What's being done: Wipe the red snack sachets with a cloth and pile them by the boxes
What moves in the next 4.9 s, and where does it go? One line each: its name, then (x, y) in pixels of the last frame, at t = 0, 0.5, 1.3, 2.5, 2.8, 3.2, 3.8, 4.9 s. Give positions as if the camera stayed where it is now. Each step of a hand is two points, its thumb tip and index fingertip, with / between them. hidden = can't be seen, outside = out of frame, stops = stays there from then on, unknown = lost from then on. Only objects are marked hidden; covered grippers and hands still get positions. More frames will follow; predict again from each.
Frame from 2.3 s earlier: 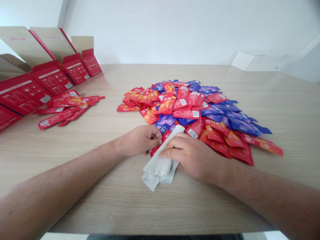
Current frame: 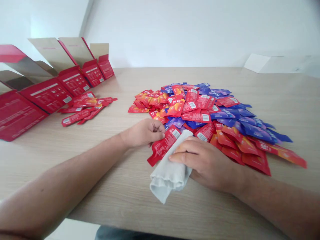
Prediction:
white cloth: (170, 169) (164, 173) (171, 171) (173, 172) (173, 172) (174, 172) (175, 172) (175, 156)
red snack sachet: (165, 144) (90, 96) (86, 98) stops
red snack sachet: (158, 117) (158, 117) (158, 117) (158, 117) (162, 118) (163, 118) (160, 118) (161, 154)
left hand: (165, 136)/(161, 136) (76, 100)/(78, 100) (131, 111)/(132, 110) (154, 114)/(154, 109) (154, 113)/(156, 111) (157, 115)/(160, 113) (158, 114)/(156, 119) (174, 147)/(171, 150)
right hand: (180, 165)/(170, 161) (177, 167)/(162, 166) (181, 166)/(169, 163) (181, 167)/(171, 164) (182, 167)/(172, 164) (182, 167)/(172, 165) (183, 166)/(172, 164) (188, 155)/(175, 149)

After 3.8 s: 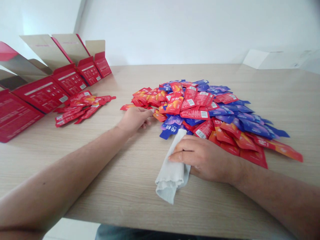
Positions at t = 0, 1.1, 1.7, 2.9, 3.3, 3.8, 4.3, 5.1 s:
white cloth: (172, 169) (172, 153) (167, 170) (172, 158) (170, 164) (169, 168) (170, 161) (169, 167)
red snack sachet: (158, 115) (159, 152) (162, 156) stops
left hand: (156, 111)/(153, 116) (172, 144)/(168, 148) (171, 145)/(170, 148) stops
right hand: (181, 163)/(170, 162) (185, 152)/(172, 146) (176, 162)/(170, 160) stops

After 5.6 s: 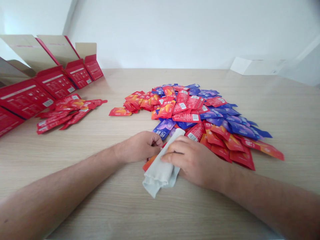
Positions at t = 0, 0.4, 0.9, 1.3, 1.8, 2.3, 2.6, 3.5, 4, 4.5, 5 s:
white cloth: (162, 167) (160, 174) (162, 165) (162, 166) (161, 170) (161, 168) (162, 166) (162, 163) (158, 177) (162, 163) (159, 176)

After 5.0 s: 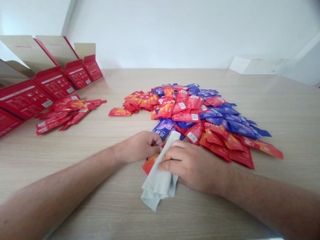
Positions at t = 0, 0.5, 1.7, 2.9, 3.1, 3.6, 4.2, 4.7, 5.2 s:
white cloth: (159, 175) (162, 163) (158, 175) (160, 173) (162, 163) (160, 173) (160, 172) (160, 168) (159, 171)

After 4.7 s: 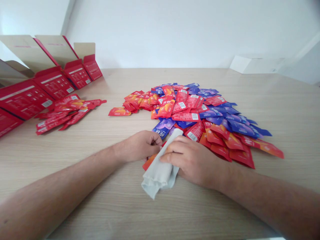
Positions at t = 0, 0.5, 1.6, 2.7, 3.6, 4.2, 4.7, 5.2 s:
white cloth: (161, 167) (160, 170) (159, 174) (160, 173) (159, 171) (161, 164) (158, 175) (162, 164)

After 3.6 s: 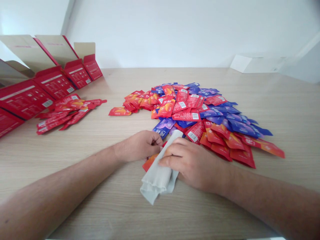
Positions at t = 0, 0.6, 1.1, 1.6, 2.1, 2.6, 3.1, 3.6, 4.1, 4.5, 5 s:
white cloth: (159, 171) (161, 164) (158, 174) (162, 163) (160, 170) (162, 162) (159, 171) (162, 162) (158, 173) (169, 153) (190, 125)
red snack sachet: (152, 160) (151, 160) (152, 160) (151, 160) (152, 160) (151, 160) (152, 160) (151, 160) (152, 160) (151, 163) (160, 161)
left hand: (160, 151)/(161, 152) (160, 151)/(161, 152) (161, 151)/(161, 152) (161, 151)/(161, 152) (161, 152)/(161, 152) (161, 151)/(161, 152) (160, 152)/(160, 152) (161, 151)/(161, 152) (160, 151)/(160, 152) (160, 148)/(155, 150) (154, 150)/(151, 152)
right hand: (171, 165)/(162, 164) (171, 164)/(163, 162) (170, 167)/(161, 166) (172, 164)/(162, 162) (172, 165)/(162, 163) (173, 162)/(163, 160) (172, 165)/(161, 162) (172, 163)/(163, 161) (171, 166)/(162, 165) (177, 147)/(168, 141) (184, 128)/(180, 122)

